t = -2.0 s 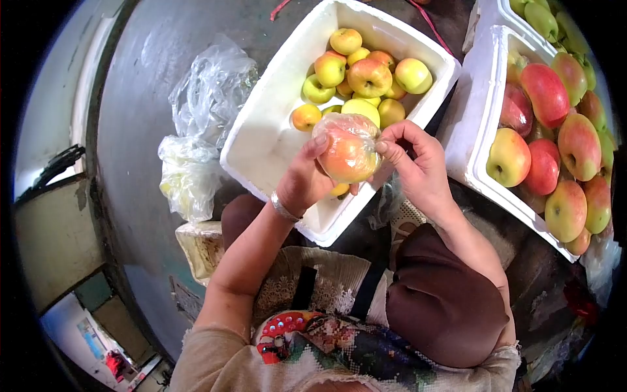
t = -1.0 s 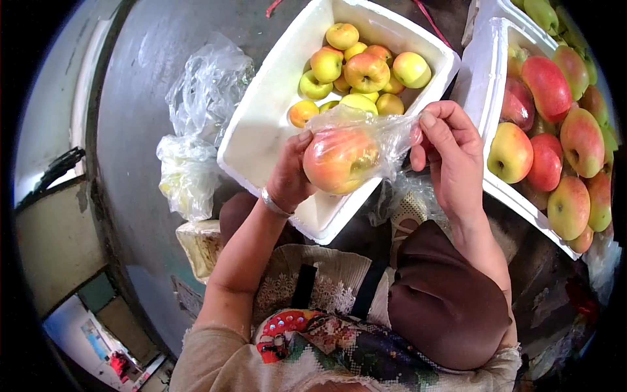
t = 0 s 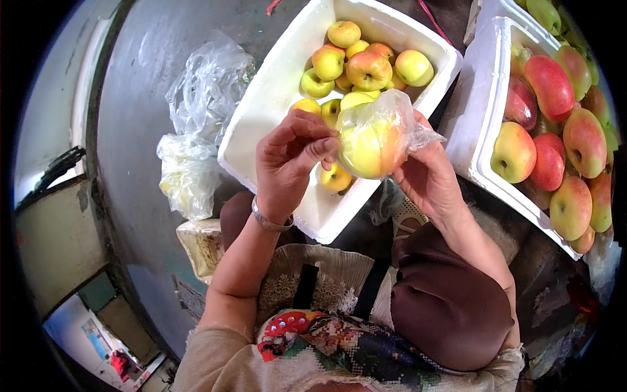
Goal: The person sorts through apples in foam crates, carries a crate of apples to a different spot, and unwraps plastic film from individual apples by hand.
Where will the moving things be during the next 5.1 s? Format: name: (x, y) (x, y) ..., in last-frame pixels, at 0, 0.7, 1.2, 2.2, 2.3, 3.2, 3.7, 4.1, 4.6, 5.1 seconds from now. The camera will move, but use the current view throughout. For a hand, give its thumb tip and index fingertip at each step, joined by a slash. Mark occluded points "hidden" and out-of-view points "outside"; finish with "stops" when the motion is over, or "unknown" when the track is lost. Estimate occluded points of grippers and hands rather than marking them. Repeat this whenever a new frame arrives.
large red-yellow apple: (372, 146) (383, 161) (367, 169) (373, 170) (375, 163) (370, 176) (355, 166) (353, 159) (359, 145) (356, 144)
clear plastic film wrap: (378, 122) (376, 139) (358, 161) (354, 164) (342, 154) (360, 175) (358, 160) (351, 152) (353, 147) (359, 154)
left hand: (334, 144)/(330, 131) (332, 171)/(331, 170) (311, 215)/(314, 211) (317, 179)/(314, 152) (330, 177)/(304, 115) (339, 171)/(317, 187) (316, 153)/(292, 162) (316, 134)/(314, 116) (317, 131)/(353, 122) (345, 144)/(349, 123)
right hand: (411, 137)/(395, 107) (419, 131)/(368, 129) (399, 142)/(357, 139) (394, 138)/(357, 131) (396, 135)/(364, 125) (399, 133)/(355, 133) (408, 159)/(363, 132) (388, 177)/(364, 131) (396, 161)/(382, 125) (384, 168)/(388, 158)

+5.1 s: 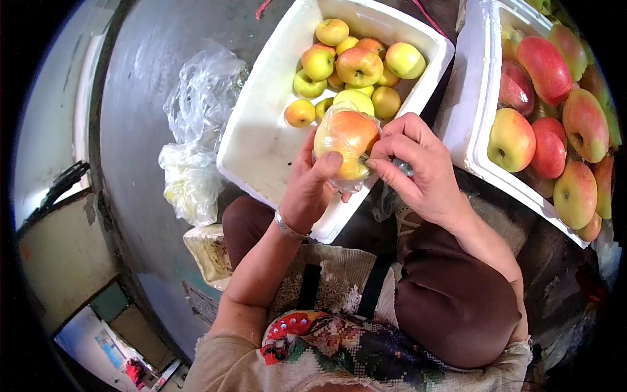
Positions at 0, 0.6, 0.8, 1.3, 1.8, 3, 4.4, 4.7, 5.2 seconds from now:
large red-yellow apple: (347, 143) (339, 142) (337, 141) (346, 146) (358, 148) (371, 182) (561, 126) (563, 128) hidden
clear plastic film wrap: (349, 153) (341, 153) (341, 154) (339, 155) (343, 161) (349, 192) hidden hidden hidden
left hand: (333, 144)/(340, 122) (321, 136)/(331, 122) (316, 133)/(336, 123) (312, 134)/(339, 128) (319, 153)/(319, 151) (357, 201)/(321, 204) (323, 156)/(318, 152) (313, 157)/(312, 155) (319, 167)/(319, 159)
right hand: (375, 166)/(378, 155) (377, 169)/(375, 156) (378, 171)/(376, 162) (370, 165)/(374, 130) (383, 172)/(367, 127) (393, 148)/(351, 149) (530, 143)/(584, 103) (534, 145)/(579, 108) unknown

